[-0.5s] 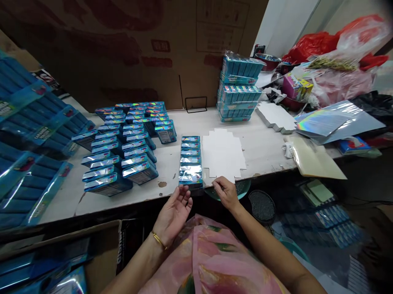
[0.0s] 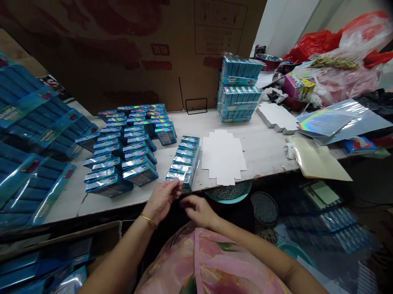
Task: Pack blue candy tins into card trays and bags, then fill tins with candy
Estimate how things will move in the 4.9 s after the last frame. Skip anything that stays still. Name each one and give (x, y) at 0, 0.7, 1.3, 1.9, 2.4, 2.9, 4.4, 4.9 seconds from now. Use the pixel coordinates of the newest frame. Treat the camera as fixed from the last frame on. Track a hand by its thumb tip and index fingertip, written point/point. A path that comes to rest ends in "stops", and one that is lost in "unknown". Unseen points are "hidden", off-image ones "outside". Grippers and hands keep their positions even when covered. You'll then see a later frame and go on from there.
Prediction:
clear-bagged tray of blue tins: (184, 163) (180, 166) (187, 144) (245, 72) stops
white and blue card tray: (223, 157) (223, 157) (223, 157) (223, 157) (219, 158) (224, 154) (195, 161) (195, 163)
left hand: (182, 180)/(181, 184) (165, 186)/(167, 185) (162, 147)/(161, 146) (228, 59)/(229, 57) (212, 124)/(208, 126) (192, 178)/(191, 175) unknown
right hand: (191, 206)/(183, 203) (195, 132)/(198, 135) (208, 116)/(211, 119) (275, 50)/(274, 54) (230, 167)/(227, 152) (233, 175)/(230, 177) (221, 187)/(217, 184) (215, 178)/(215, 179)

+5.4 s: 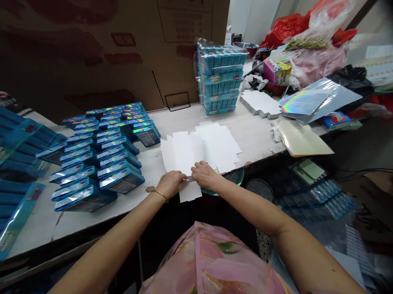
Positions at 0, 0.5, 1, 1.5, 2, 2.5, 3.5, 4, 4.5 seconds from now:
white and blue card tray: (184, 158) (183, 156) (180, 153) (176, 153) (178, 154) (182, 154) (187, 158) (179, 187) (182, 200)
left hand: (186, 179)/(187, 180) (188, 176)/(188, 178) (185, 175)/(186, 179) (181, 175)/(184, 170) (187, 180)/(186, 179) (186, 181)/(184, 183) (172, 170)/(167, 162) (161, 175)/(164, 165) (166, 174)/(170, 176)
right hand: (195, 176)/(197, 178) (195, 194)/(189, 181) (196, 173)/(194, 174) (198, 177)/(189, 163) (195, 177)/(188, 175) (192, 176)/(192, 179) (183, 183)/(182, 183) (179, 218)/(185, 217) (188, 166)/(184, 170)

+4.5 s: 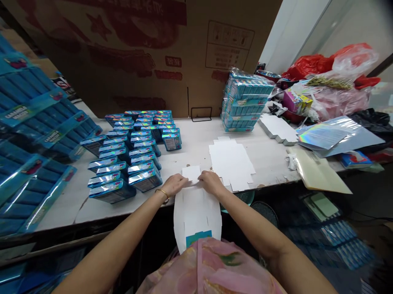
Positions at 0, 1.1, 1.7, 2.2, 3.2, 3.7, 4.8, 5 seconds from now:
white and blue card tray: (196, 211) (195, 210) (195, 210) (195, 208) (195, 209) (195, 193) (196, 182) (195, 180)
left hand: (185, 182)/(187, 184) (190, 175)/(185, 180) (188, 181)/(187, 181) (191, 174)/(186, 181) (188, 175)/(187, 177) (165, 198)/(161, 189) (188, 204)/(185, 207) (185, 203)/(191, 205)
right hand: (205, 178)/(201, 180) (196, 172)/(199, 175) (199, 184)/(195, 180) (201, 176)/(195, 170) (192, 177)/(190, 176) (210, 172)/(207, 171) (209, 166)/(207, 162) (208, 165)/(208, 161)

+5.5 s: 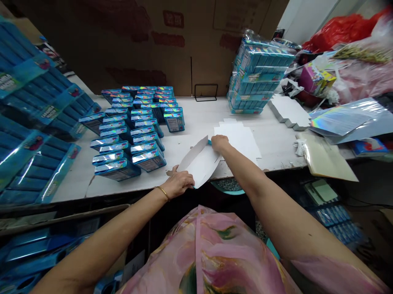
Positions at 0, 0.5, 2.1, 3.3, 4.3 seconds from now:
white and blue card tray: (200, 163) (207, 162) (211, 170) (199, 163) (201, 164)
left hand: (192, 184)/(192, 188) (190, 184)/(187, 183) (192, 171)/(197, 172) (189, 156)/(187, 149) (192, 160)/(191, 155)
right hand: (214, 147)/(214, 143) (228, 155)/(228, 154) unknown

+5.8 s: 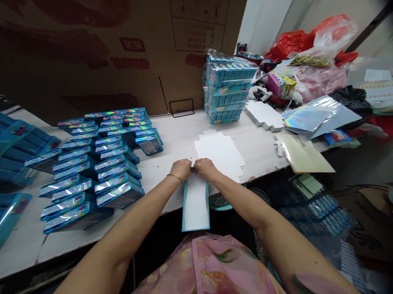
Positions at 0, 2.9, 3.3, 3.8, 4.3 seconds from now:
white and blue card tray: (196, 201) (186, 192) stops
bunch of four blue candy tins: (149, 140) (159, 140) (180, 165) (180, 169) (178, 168)
left hand: (190, 168)/(191, 169) (143, 128)/(145, 128) (168, 155)/(166, 151) (168, 160)/(164, 156) (175, 175)/(159, 165)
right hand: (196, 169)/(195, 170) (171, 124)/(162, 126) (195, 149)/(185, 145) (180, 152)/(180, 144) (177, 158)/(175, 145)

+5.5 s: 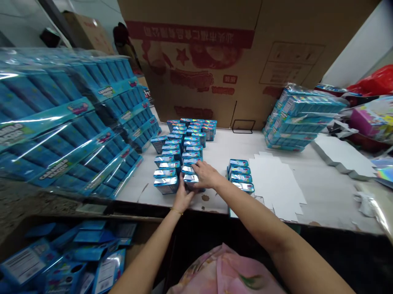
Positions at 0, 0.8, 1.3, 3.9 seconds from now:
pair of blue candy tins: (191, 177) (250, 208) (245, 206) (287, 218)
left hand: (198, 189)/(184, 172) (230, 212)/(229, 202) (228, 209)/(227, 200) (302, 200)/(293, 170)
right hand: (193, 185)/(192, 167) (253, 224)/(257, 194) (238, 218)/(235, 193) (389, 174)/(371, 176)

